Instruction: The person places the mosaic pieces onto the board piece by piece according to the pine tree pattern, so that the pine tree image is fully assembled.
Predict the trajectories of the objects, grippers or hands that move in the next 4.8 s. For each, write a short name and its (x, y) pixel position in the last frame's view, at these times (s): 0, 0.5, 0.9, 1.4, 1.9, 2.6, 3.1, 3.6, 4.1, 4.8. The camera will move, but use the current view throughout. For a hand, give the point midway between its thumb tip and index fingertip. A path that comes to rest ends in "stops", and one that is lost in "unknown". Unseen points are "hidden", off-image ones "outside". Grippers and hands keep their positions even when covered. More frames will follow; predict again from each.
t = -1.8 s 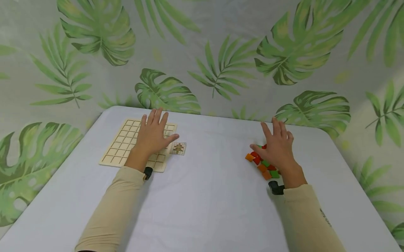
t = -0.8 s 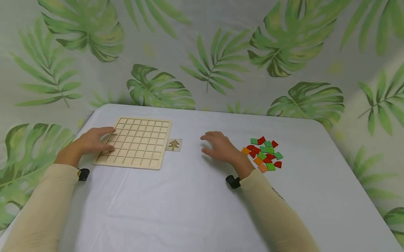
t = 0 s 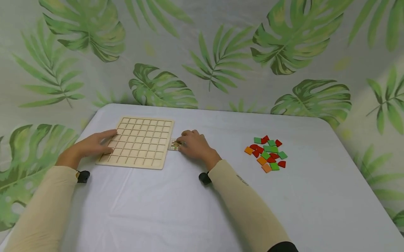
wooden grid board: (138, 142) (138, 142) (139, 142) (140, 142) (150, 144) (163, 145) (171, 146) (177, 147) (182, 146) (196, 149)
pine tree pattern card: (175, 145) (178, 146) (178, 146) (182, 146) (195, 145) (209, 147) (217, 148) (224, 149) (230, 150) (237, 153)
left hand: (121, 141) (118, 141) (119, 141) (122, 142) (132, 143) (144, 144) (152, 144) (157, 146) (161, 146) (175, 148)
right hand: (180, 145) (182, 145) (183, 145) (188, 145) (201, 144) (215, 145) (223, 147) (230, 149) (235, 150) (241, 152)

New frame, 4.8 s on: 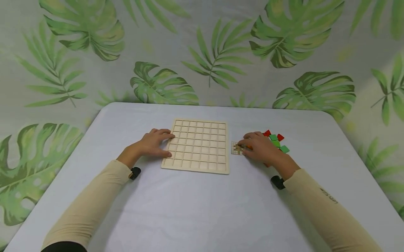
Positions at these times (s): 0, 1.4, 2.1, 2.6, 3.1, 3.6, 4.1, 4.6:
wooden grid board: (198, 146) (202, 146) (202, 146) (201, 146) (201, 146) (202, 146) (208, 147) (208, 147)
pine tree pattern card: (238, 148) (242, 149) (241, 150) (240, 149) (240, 149) (241, 149) (247, 151) (248, 151)
left hand: (176, 145) (179, 145) (179, 144) (178, 144) (177, 146) (179, 148) (184, 148) (183, 147)
right hand: (243, 147) (246, 148) (245, 149) (253, 145) (259, 146) (247, 147) (252, 149) (255, 148)

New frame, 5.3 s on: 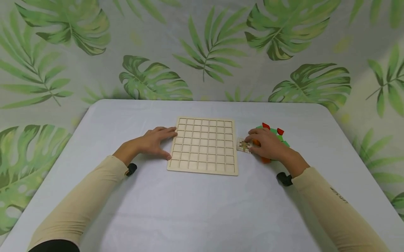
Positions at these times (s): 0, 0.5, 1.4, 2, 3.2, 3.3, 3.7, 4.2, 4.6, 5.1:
right hand: (250, 145) (244, 144) (263, 134) (275, 138) (276, 134) (274, 130) (268, 123) (272, 124) stops

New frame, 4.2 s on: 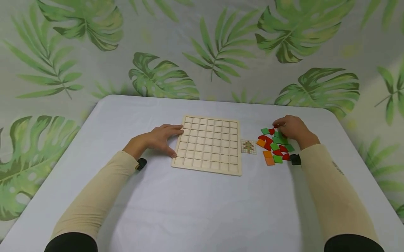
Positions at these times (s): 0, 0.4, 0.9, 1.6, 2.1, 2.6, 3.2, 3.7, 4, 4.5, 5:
red triangle tile: (276, 126) (279, 126) (279, 127) (280, 125) (264, 119) (247, 117) (222, 119) (213, 122) stops
right hand: (278, 127) (280, 126) (281, 127) (281, 125) (265, 119) (249, 117) (225, 119) (216, 121) stops

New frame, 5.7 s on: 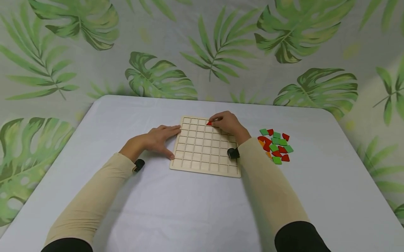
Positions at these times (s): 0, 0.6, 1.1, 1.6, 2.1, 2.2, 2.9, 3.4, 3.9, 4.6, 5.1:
green square tile: (276, 141) (276, 141) (276, 141) (276, 141) (276, 141) (276, 141) (276, 141) (276, 141) (281, 136) (284, 134) (275, 132)
right hand: (213, 122) (218, 119) (250, 117) (279, 128) (282, 137) (280, 138) (276, 142) (276, 141) (281, 137) (285, 134) (277, 133)

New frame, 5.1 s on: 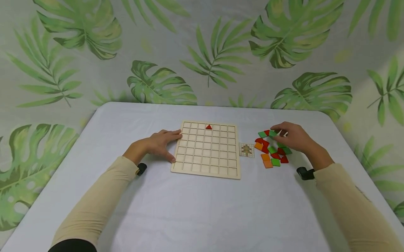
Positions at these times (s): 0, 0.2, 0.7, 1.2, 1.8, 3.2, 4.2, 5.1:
green square tile: (273, 134) (262, 132) (231, 129) (218, 129) (210, 134) stops
right hand: (274, 135) (264, 133) (233, 129) (219, 130) (213, 134) (211, 132) (231, 125) (285, 137)

